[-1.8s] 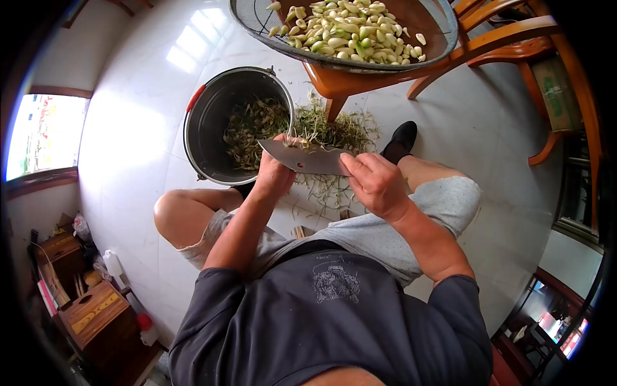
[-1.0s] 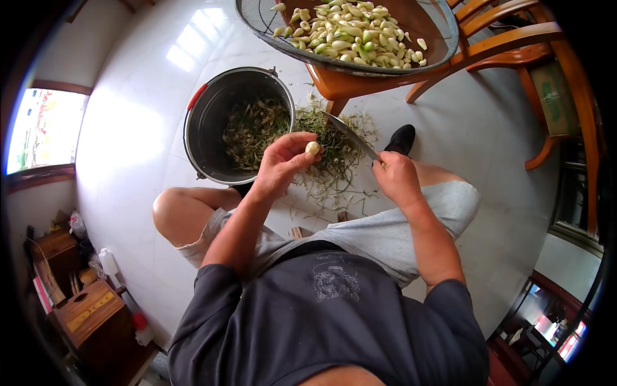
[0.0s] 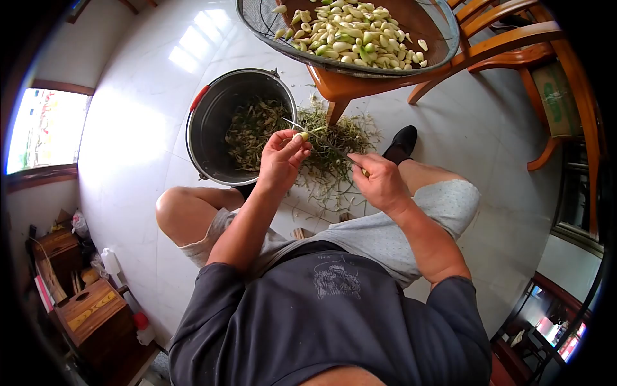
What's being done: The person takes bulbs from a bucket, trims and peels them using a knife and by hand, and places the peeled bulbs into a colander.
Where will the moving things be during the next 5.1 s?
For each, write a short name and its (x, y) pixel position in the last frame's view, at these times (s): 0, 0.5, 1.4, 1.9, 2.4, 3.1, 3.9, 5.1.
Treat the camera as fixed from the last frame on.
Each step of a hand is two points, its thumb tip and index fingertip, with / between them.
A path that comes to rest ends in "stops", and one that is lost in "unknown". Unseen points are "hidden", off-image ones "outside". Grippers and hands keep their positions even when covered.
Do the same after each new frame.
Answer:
broad steel kitchen knife: (326, 144) (325, 144) (348, 147) (338, 149) (332, 149) (332, 153) (328, 146) (350, 111)
small bulb with curved stalk: hidden hidden hidden hidden hidden hidden (241, 135) (339, 161)
left hand: (296, 136)/(294, 133) (301, 138)/(297, 135) (271, 20)/(281, 32) (258, 127)/(261, 120) (274, 128)/(273, 125) (242, 152)/(245, 153) (245, 144)/(240, 143) (343, 171)/(331, 167)
right hand: (356, 168)/(350, 157) (359, 169)/(353, 156) (370, 168)/(372, 167) (357, 167)/(363, 167) (352, 166)/(359, 166) (356, 173)/(357, 167) (352, 168)/(351, 158) (348, 159)/(348, 148)

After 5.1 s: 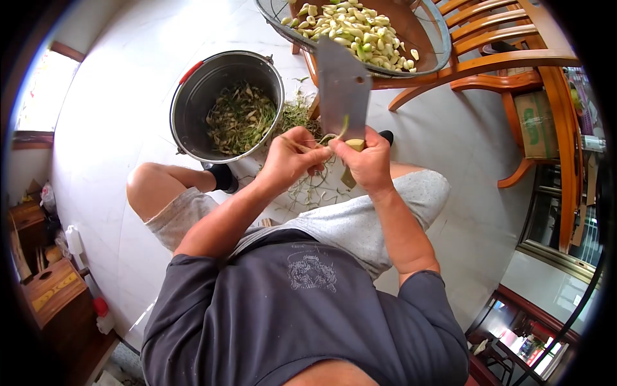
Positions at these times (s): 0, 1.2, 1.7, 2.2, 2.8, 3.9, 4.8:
broad steel kitchen knife: (344, 96) (306, 131) (316, 134) (332, 119) (308, 134) (344, 129) (312, 133)
small bulb with curved stalk: (326, 142) (307, 135) (307, 134) (287, 122) (300, 129) hidden hidden
left hand: (329, 151)/(317, 147) (305, 135)/(305, 139) (303, 134)/(304, 137) (288, 124)/(288, 124) (295, 129)/(292, 129) (347, 34)/(345, 31) (309, 135)/(306, 145)
right hand: (335, 141)/(337, 130) (342, 154)/(336, 141) (347, 156)/(345, 148) (349, 149)/(349, 141) (339, 155)/(334, 144) (358, 156)/(364, 155) (349, 156)/(343, 144)

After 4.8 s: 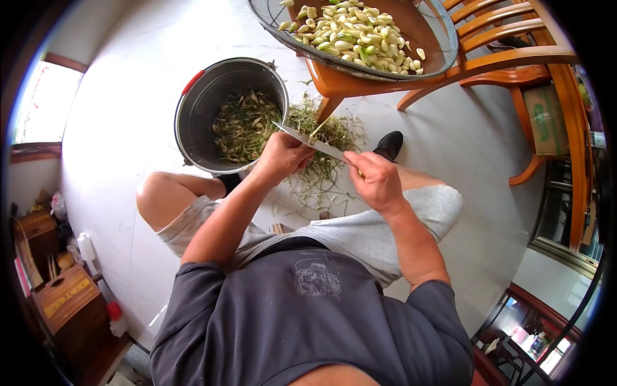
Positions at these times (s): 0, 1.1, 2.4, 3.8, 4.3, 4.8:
broad steel kitchen knife: (316, 145) (327, 138) (315, 147) (347, 130) (349, 138) (334, 137)
white bulb with long pale stalk: (309, 141) (304, 130) (297, 134) hidden hidden hidden
left hand: (314, 146)/(311, 156) (302, 131)/(302, 127) (298, 135)/(298, 129) (360, 2)/(365, 16) (283, 170)/(281, 175) (232, 130)/(237, 119)
right hand: (355, 167)/(349, 155) (350, 163)/(349, 152) (351, 171)/(346, 155) (366, 160)/(368, 158) (366, 163)/(368, 162) (351, 159)/(352, 155)

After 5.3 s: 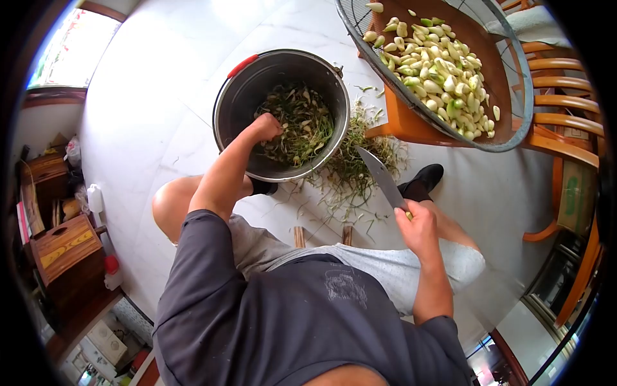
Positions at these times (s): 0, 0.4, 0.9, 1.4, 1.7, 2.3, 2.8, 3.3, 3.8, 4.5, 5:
broad steel kitchen knife: (384, 179) (388, 183) (391, 184) (391, 185) (390, 179) (383, 170) (376, 181) (366, 191) (365, 191) (403, 182) (409, 181)
small bulb with green shoot: hidden hidden (278, 114) (269, 105) (271, 106) (324, 140) (349, 160) (346, 165) (347, 166) (361, 176) (352, 162)
left hand: (281, 132)/(278, 136) (273, 122)/(269, 125) (270, 102)/(278, 105) (274, 108)/(267, 101) (279, 110)/(273, 104) (316, 147)/(317, 133) (342, 162)/(347, 157) (350, 171)/(352, 164) (350, 174)/(350, 165) (359, 180)/(365, 170) (355, 164)/(352, 155)
right hand: (398, 212)/(401, 206) (403, 216)/(406, 211) (406, 218)/(407, 210) (404, 218)/(407, 212) (404, 215)/(405, 208) (394, 210)/(394, 199) (394, 214)/(395, 201) (397, 220)/(398, 206) (397, 222)/(398, 207) (414, 215)/(416, 211) (416, 218)/(417, 206)

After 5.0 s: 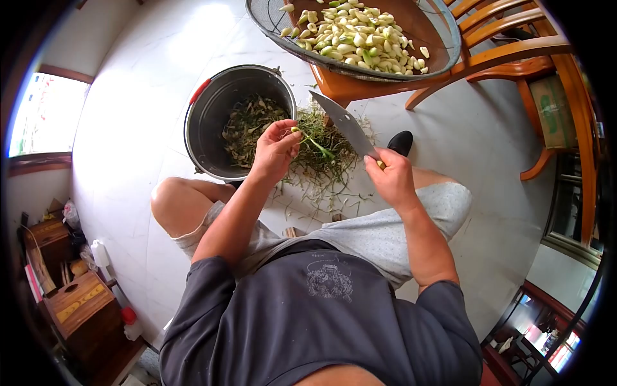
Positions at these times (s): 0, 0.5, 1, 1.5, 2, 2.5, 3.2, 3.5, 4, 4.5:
broad steel kitchen knife: (349, 128) (329, 143) (355, 148) (357, 142) (346, 131) (326, 144) (326, 148) (354, 138) (341, 133) (331, 142)
small bulb with green shoot: (297, 131) (302, 137) (303, 115) hidden hidden hidden hidden hidden hidden hidden
small bulb with dry stalk: hidden hidden hidden (315, 67) (296, 118) (310, 139) (306, 139) (312, 135) (297, 131) (306, 133)
left hand: (299, 132)/(295, 126) (311, 140)/(304, 136) (308, 119)/(304, 114) (317, 66)/(327, 56) (296, 121)/(296, 116) (311, 139)/(307, 137) (310, 142)/(312, 141) (314, 136)/(317, 132) (297, 131)/(294, 128) (306, 133)/(301, 134)
right hand: (369, 159)/(367, 149) (357, 168)/(355, 160) (374, 172)/(376, 174) (377, 167)/(380, 168) (369, 160)/(366, 148) (360, 164)/(357, 154) (362, 170)/(357, 159) (372, 162)/(375, 163) (362, 160)/(361, 153) (359, 166)/(357, 160)

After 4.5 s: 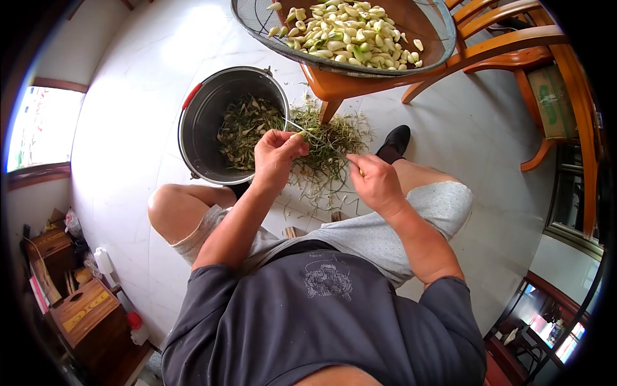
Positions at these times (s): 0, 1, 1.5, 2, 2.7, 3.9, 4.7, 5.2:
broad steel kitchen knife: (324, 143) (348, 148) (328, 150) (328, 141) (324, 150) (335, 142) (326, 144) (323, 148)
white bulb with thin green stalk: hidden hidden hidden (237, 113) (307, 147) (308, 137) (309, 136) (305, 139)
left hand: (298, 135)/(293, 136) (251, 144)/(252, 146) (246, 136)/(246, 131) (239, 115)/(238, 117) (304, 145)/(307, 150) (302, 137)/(303, 137) (304, 138)/(305, 137) (303, 141)/(300, 136)
right hand: (354, 166)/(352, 160) (369, 169)/(375, 170) (350, 166)/(357, 165) (352, 165)/(354, 160) (357, 170)/(353, 160) (358, 165)/(357, 155) (356, 168)/(354, 159) (359, 171)/(355, 157)

